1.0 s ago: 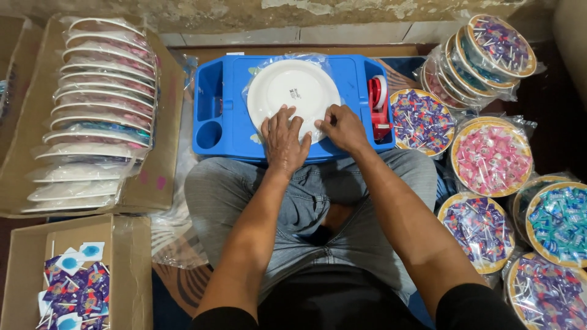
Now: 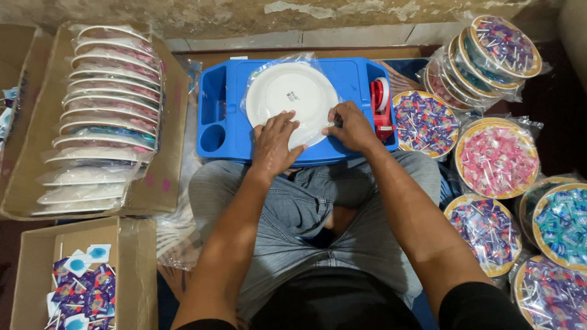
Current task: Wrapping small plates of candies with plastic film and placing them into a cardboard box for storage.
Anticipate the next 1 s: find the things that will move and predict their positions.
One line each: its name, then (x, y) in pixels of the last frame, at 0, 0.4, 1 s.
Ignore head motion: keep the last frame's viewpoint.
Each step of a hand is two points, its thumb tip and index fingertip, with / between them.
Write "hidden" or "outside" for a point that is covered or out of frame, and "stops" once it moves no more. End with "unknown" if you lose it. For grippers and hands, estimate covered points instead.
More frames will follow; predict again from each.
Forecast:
right hand: (325, 134)/(332, 122) (339, 129)/(341, 115) (386, 116)/(389, 123)

